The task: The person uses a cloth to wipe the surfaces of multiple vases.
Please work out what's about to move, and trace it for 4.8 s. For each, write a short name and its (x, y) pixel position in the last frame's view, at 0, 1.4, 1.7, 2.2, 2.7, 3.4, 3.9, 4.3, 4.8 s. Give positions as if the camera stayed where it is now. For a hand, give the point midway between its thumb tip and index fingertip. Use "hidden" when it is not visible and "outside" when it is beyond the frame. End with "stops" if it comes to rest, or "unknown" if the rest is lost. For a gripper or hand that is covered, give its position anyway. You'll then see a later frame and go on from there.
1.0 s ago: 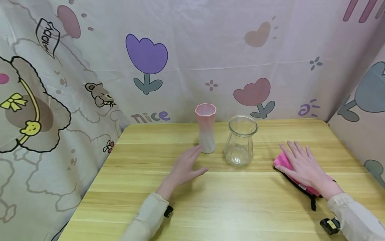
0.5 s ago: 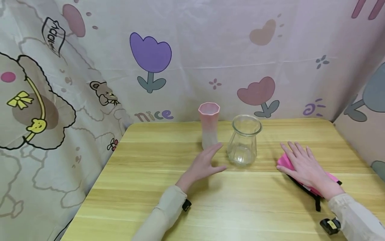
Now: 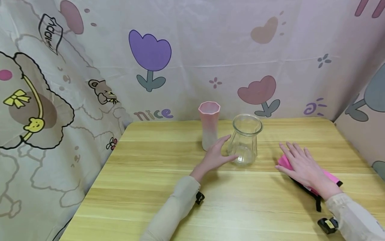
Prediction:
clear glass vase: (245, 141) (245, 140) (243, 143) (239, 146) (235, 150) (231, 154) stops
left hand: (232, 146) (238, 142) (236, 144) (232, 149) (228, 152) (224, 156) stops
right hand: (277, 156) (278, 157) (281, 157) (289, 158) (287, 162) (288, 165) (288, 167) (288, 162) (288, 163)

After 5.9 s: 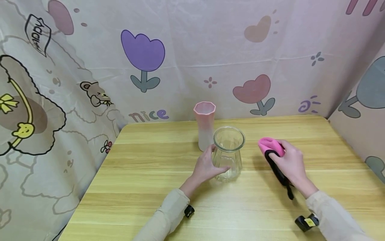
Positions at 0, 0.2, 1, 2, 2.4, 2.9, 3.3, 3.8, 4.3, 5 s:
pink cloth with black trim: (276, 159) (263, 156) (249, 157) (248, 158) (247, 158) (248, 161) (251, 165) (259, 173) (260, 175) (252, 160)
right hand: (271, 148) (261, 144) (249, 150) (245, 148) (243, 149) (243, 151) (243, 153) (244, 163) (245, 166) (246, 148)

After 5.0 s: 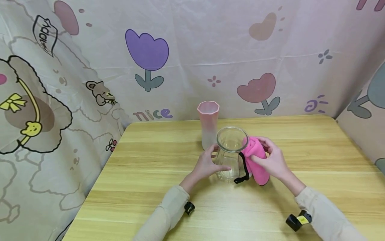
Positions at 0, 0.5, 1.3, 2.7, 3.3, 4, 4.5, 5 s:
pink cloth with black trim: (256, 161) (259, 155) (257, 162) (264, 176) (257, 163) (266, 157) stops
right hand: (250, 148) (258, 143) (249, 150) (249, 164) (248, 149) (262, 142) stops

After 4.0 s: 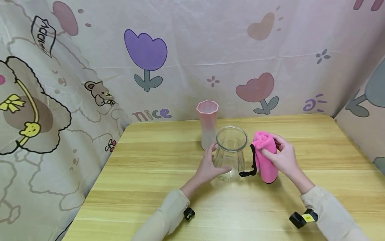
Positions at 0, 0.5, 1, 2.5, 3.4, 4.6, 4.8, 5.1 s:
pink cloth with black trim: (265, 157) (266, 158) (265, 158) (259, 155) (253, 161) (261, 176) (260, 172) (254, 162)
right hand: (260, 141) (261, 144) (260, 144) (256, 143) (245, 151) (246, 166) (245, 161) (245, 150)

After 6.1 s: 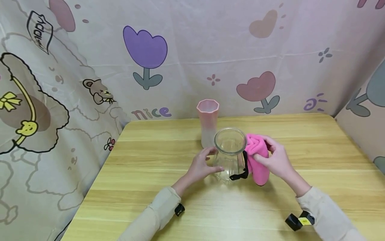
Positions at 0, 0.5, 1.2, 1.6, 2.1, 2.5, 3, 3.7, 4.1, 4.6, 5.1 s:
pink cloth with black trim: (257, 159) (258, 169) (264, 178) (261, 172) (254, 161) (260, 156) (265, 158) (265, 159) (265, 160) (263, 162) (261, 163)
right hand: (251, 146) (245, 155) (246, 170) (245, 162) (248, 149) (257, 144) (262, 146) (261, 146) (262, 147) (260, 149) (257, 150)

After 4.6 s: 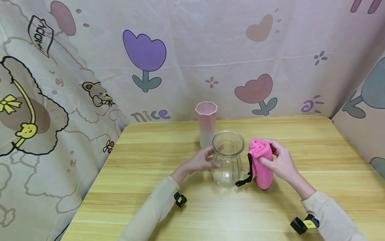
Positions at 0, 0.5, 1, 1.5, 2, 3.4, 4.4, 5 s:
pink cloth with black trim: (261, 163) (259, 164) (256, 161) (253, 158) (255, 169) (253, 166) (251, 163) (255, 171)
right hand: (257, 150) (255, 151) (253, 149) (246, 149) (243, 158) (244, 154) (244, 151) (243, 157)

